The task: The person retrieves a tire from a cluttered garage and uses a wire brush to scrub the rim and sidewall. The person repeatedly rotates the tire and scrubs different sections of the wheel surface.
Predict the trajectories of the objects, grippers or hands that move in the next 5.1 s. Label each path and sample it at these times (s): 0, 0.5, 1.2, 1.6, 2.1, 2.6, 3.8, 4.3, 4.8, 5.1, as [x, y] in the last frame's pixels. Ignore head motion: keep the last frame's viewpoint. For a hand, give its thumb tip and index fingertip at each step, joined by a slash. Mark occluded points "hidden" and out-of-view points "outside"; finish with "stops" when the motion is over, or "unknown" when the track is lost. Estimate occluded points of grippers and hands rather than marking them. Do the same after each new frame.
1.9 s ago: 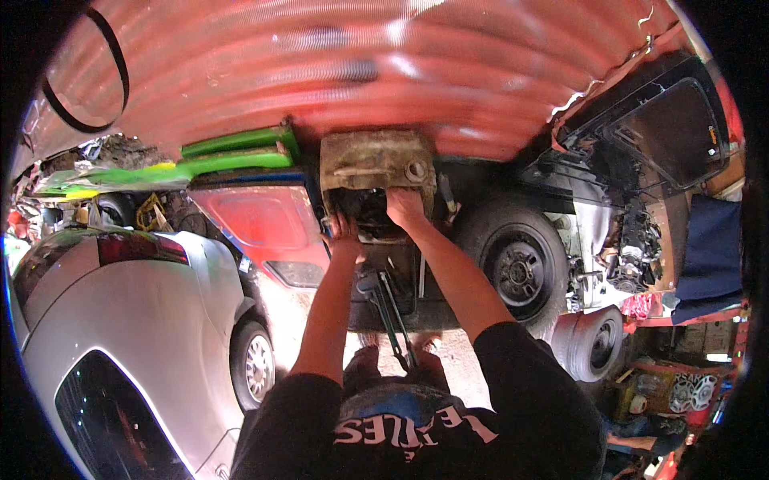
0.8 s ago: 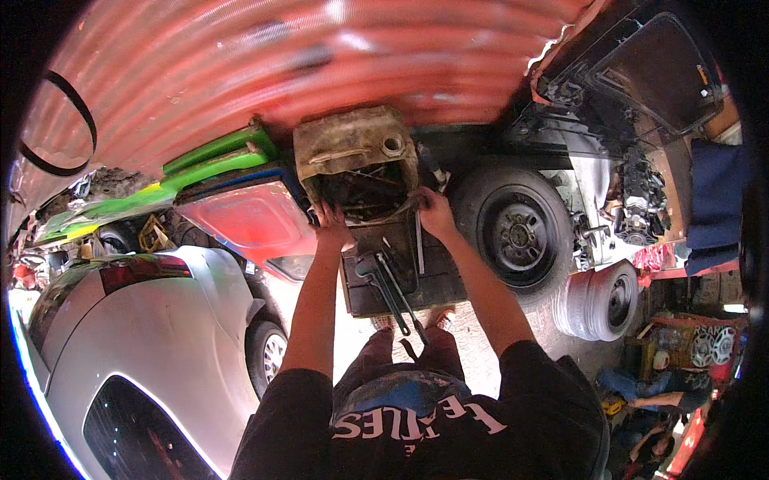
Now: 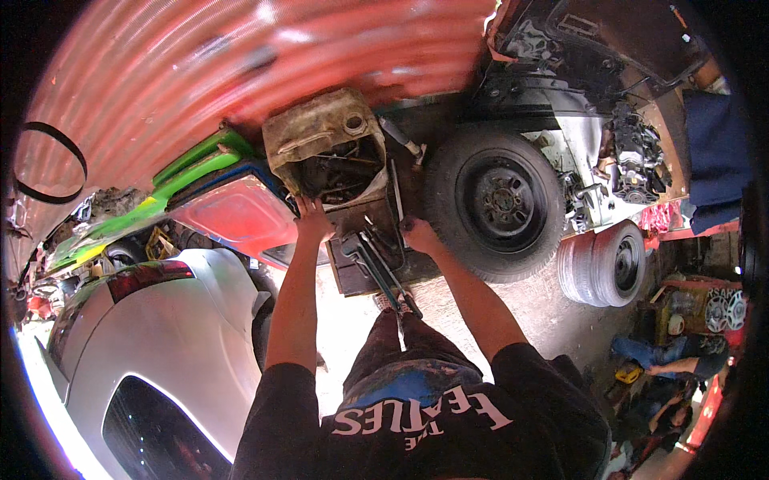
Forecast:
silver metal pipe: [398, 198] [399, 194] [420, 220] [420, 247] [343, 274] [315, 297] [326, 275] [324, 276] [313, 272] [289, 277]
black and yellow screwdriver: [381, 235] [381, 235] [381, 235] [381, 235] [381, 235] [380, 230] [403, 279] [393, 287] [382, 290] [424, 269]
left hand: [337, 226]/[315, 197] [344, 230]/[316, 198] [347, 223]/[320, 189] [365, 247]/[346, 226] [353, 264]/[354, 264] [320, 283]/[324, 292] [315, 267]/[325, 267] [309, 270]/[324, 267] [295, 268]/[312, 264] [270, 276]/[287, 272]
right hand: [400, 228]/[404, 223] [402, 237]/[408, 218] [419, 254]/[419, 247] [429, 282]/[429, 279] [382, 286]/[384, 281] [386, 241]/[393, 228] [408, 279]/[409, 271] [393, 292]/[398, 283] [390, 287]/[389, 290] [429, 270]/[427, 264]

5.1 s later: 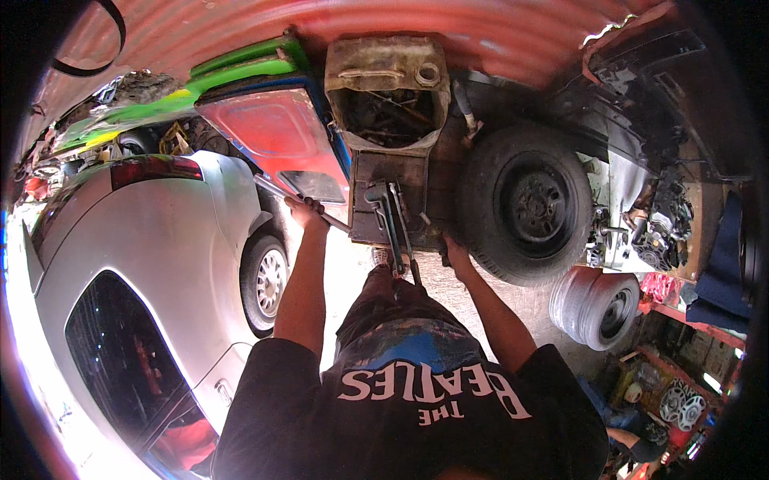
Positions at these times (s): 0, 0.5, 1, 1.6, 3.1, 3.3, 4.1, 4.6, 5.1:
silver metal pipe: [303, 204] [322, 221] [352, 213] [417, 161] [383, 114] stops
black and yellow screwdriver: [439, 240] [420, 195] hidden hidden hidden hidden hidden [413, 202] [413, 202]
left hand: [283, 197]/[301, 198] [303, 210]/[320, 217] [340, 202]/[355, 205] [391, 149]/[385, 128] [394, 164]/[391, 129] [393, 163]/[392, 129] [384, 171]/[385, 137] [357, 231]/[350, 200] [356, 250]/[344, 228]
right hand: [441, 242]/[441, 235] [417, 202]/[430, 200] [398, 235]/[399, 223] [443, 194]/[448, 196] [415, 151]/[420, 139] [417, 158]/[420, 138] [419, 170]/[415, 141] [415, 172]/[408, 141] [402, 216]/[421, 197]

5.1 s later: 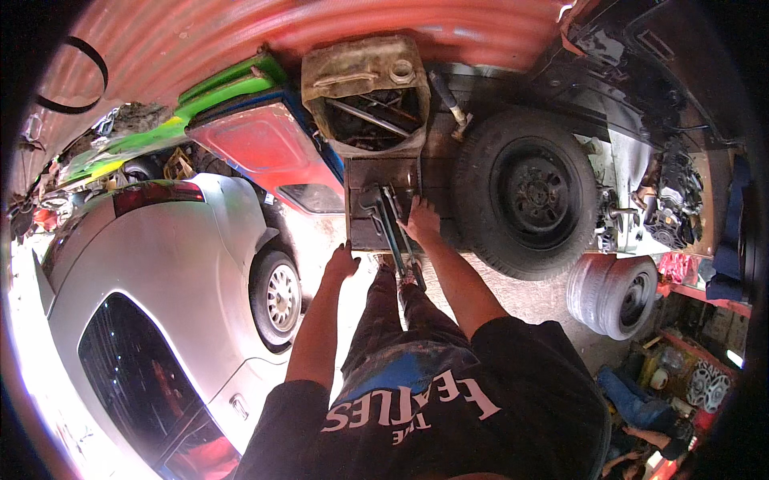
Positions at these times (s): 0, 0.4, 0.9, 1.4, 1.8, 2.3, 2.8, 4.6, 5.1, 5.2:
black and yellow screwdriver: [410, 204] [399, 193] [412, 199] [413, 197] [397, 156] hidden hidden hidden hidden hidden
left hand: [359, 259]/[346, 238] [353, 266]/[338, 248] [386, 229]/[374, 217] [413, 177]/[409, 175] [369, 159]/[363, 138] [375, 171]/[356, 142] [376, 162]/[362, 134] [362, 181]/[362, 146] [363, 183]/[365, 144] [370, 185]/[370, 144]
right hand: [401, 221]/[418, 199] [399, 215]/[407, 192] [400, 210]/[415, 193] [412, 202]/[418, 183] [394, 159]/[394, 149] [391, 114]/[390, 100] [388, 95]/[392, 79] [423, 242]/[427, 231] [420, 228]/[425, 223] [413, 230]/[419, 225]

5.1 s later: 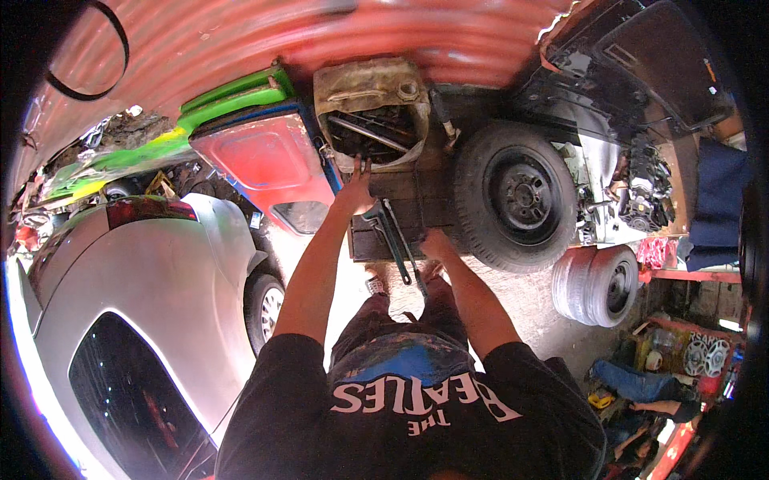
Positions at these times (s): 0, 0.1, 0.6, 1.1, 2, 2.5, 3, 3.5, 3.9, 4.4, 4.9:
hammer with black grip: [443, 119] [443, 119] [451, 121] [450, 127] [467, 199] [421, 167] [398, 115] [397, 118] [398, 127] stops
left hand: [368, 198]/[370, 161] [376, 200]/[376, 160] [380, 207]/[376, 166] [384, 208]/[378, 166] [370, 186]/[368, 155] [364, 189]/[363, 160] [375, 186]/[370, 158] [376, 200]/[364, 160] [362, 191]/[359, 156] [368, 189]/[365, 153] [367, 189]/[366, 155]
right hand: [422, 239]/[425, 236] [416, 242]/[420, 238] [443, 150]/[447, 147] [453, 117]/[445, 119] [461, 222]/[461, 216] [440, 201]/[454, 197] [399, 133]/[406, 126] [393, 135]/[393, 117] [390, 148]/[395, 130] [396, 247]/[405, 241] [398, 245]/[404, 234]

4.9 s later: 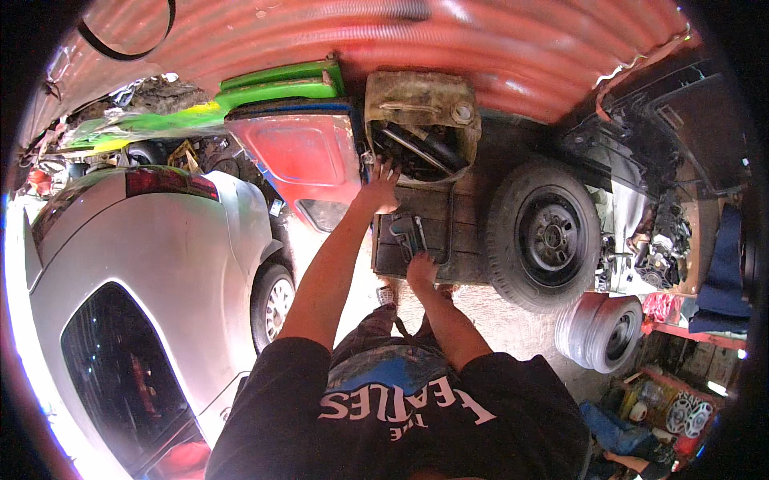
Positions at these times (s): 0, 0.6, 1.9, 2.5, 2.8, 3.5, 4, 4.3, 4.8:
teal pipe wrench: [407, 245] [408, 245] [399, 229] [403, 230] [399, 232] [396, 230] [401, 230] [397, 228] [394, 230]
left hand: [395, 203]/[399, 168] [387, 239]/[373, 236] [394, 218]/[389, 213] [395, 224]/[393, 222] [391, 226]/[390, 223] [386, 225]/[385, 223] [394, 226]/[391, 225] [389, 224]/[388, 222] [385, 227]/[385, 223]
right hand: [414, 262]/[422, 251] [405, 266]/[414, 256] [420, 222]/[420, 216] [432, 229]/[437, 217] [420, 230]/[428, 219] [419, 228]/[424, 219] [418, 223]/[419, 216] [421, 229]/[419, 222] [419, 234]/[419, 224]

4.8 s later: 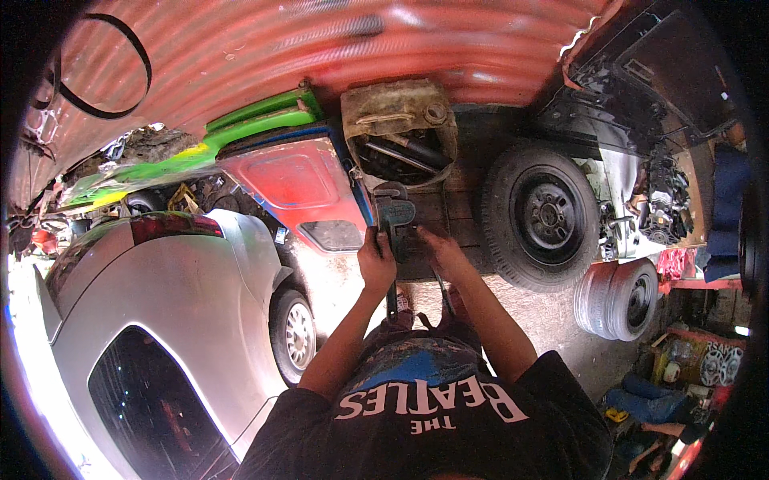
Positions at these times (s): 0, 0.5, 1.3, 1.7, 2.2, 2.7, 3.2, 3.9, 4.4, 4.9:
right hand: [416, 235]/[415, 226] [413, 252]/[416, 228] [421, 228]/[421, 223] [415, 232]/[418, 218] [411, 233]/[418, 216] [427, 225]/[432, 211] [420, 223]/[430, 208] [407, 228]/[410, 223] [412, 226]/[416, 214] [410, 238]/[415, 226]

